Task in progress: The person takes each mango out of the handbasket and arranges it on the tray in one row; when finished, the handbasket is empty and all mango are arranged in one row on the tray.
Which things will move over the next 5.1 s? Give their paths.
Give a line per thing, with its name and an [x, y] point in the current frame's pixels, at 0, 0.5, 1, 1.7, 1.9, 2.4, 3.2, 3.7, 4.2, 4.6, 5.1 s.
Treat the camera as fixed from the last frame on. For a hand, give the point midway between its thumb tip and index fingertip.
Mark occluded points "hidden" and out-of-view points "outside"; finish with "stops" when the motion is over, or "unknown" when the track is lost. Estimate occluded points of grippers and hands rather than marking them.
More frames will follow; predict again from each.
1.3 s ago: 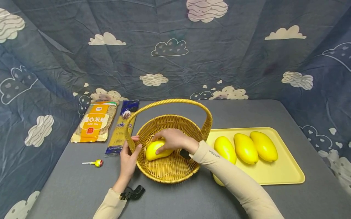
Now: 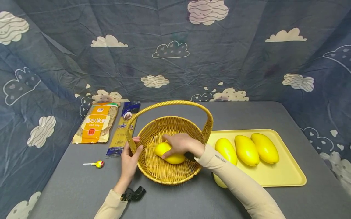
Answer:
yellow mango: [170, 153] [173, 155] [173, 150] [176, 147] [181, 147] [202, 144] [259, 137] [285, 135] [288, 143] [284, 147] [282, 150]
right hand: [169, 150] [172, 151] [171, 145] [178, 142] [183, 142] [207, 139] [266, 130] [294, 127] [296, 136] [292, 140] [289, 141]

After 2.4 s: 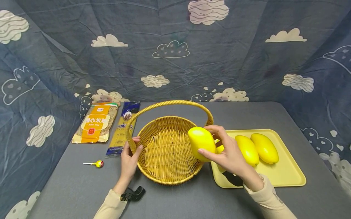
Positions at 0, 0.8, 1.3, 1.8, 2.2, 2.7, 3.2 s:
yellow mango: [202, 144] [259, 137] [285, 135] [288, 144] [284, 147] [281, 150] [281, 150]
right hand: [207, 139] [266, 130] [294, 128] [296, 136] [291, 140] stops

